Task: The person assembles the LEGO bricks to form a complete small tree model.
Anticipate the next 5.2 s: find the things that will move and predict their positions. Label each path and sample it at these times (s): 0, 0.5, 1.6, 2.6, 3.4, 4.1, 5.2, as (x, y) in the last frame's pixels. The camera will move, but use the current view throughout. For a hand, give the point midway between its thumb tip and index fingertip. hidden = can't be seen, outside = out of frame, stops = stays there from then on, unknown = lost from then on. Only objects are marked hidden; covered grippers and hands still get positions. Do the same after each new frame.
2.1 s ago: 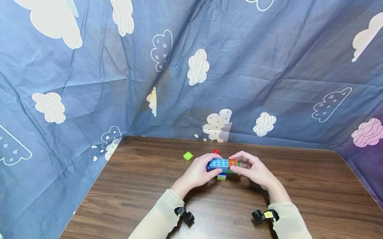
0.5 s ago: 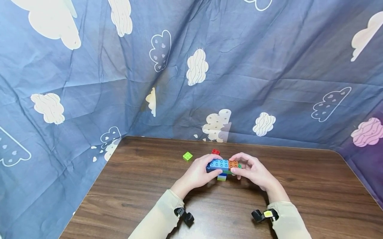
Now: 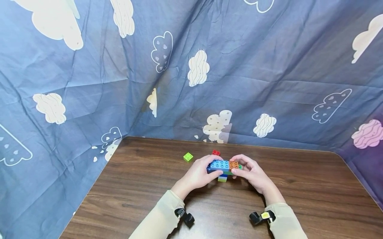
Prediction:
red rectangular LEGO brick: (216, 154) (216, 154) (216, 154) (216, 154) (216, 154) (214, 155) (207, 151)
left hand: (229, 166) (229, 166) (228, 166) (224, 165) (215, 150) (217, 149) (214, 151)

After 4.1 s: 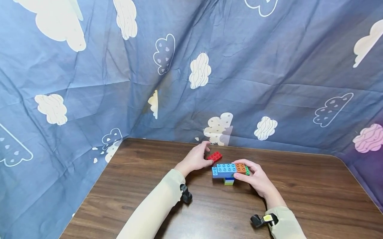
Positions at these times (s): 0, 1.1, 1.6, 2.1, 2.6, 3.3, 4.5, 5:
multicolored LEGO tree model: (230, 172) (226, 171) (224, 170) (222, 170) stops
red rectangular LEGO brick: (214, 157) (208, 153) (206, 148) (214, 149) (221, 157) (222, 163) stops
left hand: (218, 151) (215, 154) (214, 149) (221, 150) (228, 158) (230, 164) stops
right hand: (240, 169) (236, 167) (234, 167) (231, 168) (231, 168) (231, 168) (231, 168) (233, 166)

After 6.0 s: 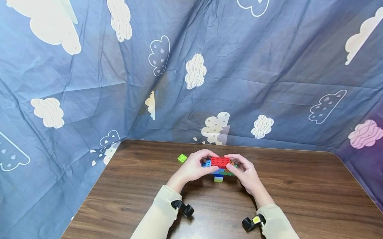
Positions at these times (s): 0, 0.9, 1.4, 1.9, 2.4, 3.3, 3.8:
left hand: (224, 163) (224, 164) (224, 164) (224, 164) (223, 164) (212, 154) (199, 149)

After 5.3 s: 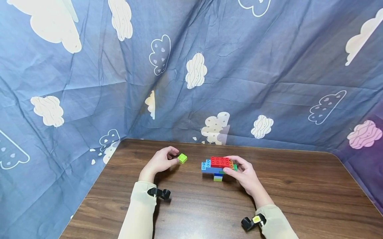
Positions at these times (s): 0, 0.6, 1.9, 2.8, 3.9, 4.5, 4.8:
lime green square LEGO brick: (182, 158) (182, 158) (184, 159) (195, 145) (215, 155) (219, 158) (219, 157)
left hand: (185, 157) (186, 160) (190, 160) (202, 145) (223, 156) (226, 159) (227, 159)

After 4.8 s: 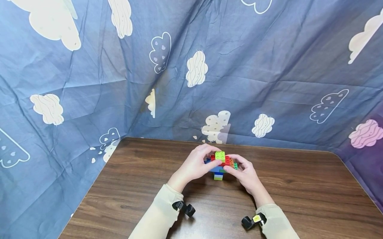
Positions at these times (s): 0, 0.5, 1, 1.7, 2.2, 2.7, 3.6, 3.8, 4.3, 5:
red rectangular LEGO brick: (221, 161) (221, 162) (221, 161) (220, 161) (220, 162) (220, 162) (221, 160) (221, 157) (221, 152) (220, 154)
lime green square LEGO brick: (220, 156) (220, 157) (221, 158) (220, 157) (220, 158) (220, 157) (221, 156) (221, 152) (221, 146) (219, 150)
left hand: (227, 158) (228, 159) (228, 159) (220, 160) (217, 162) stops
right hand: (231, 163) (231, 163) (231, 163) (231, 162) (231, 163) (235, 163) (239, 166) (240, 164) (240, 161) (237, 164)

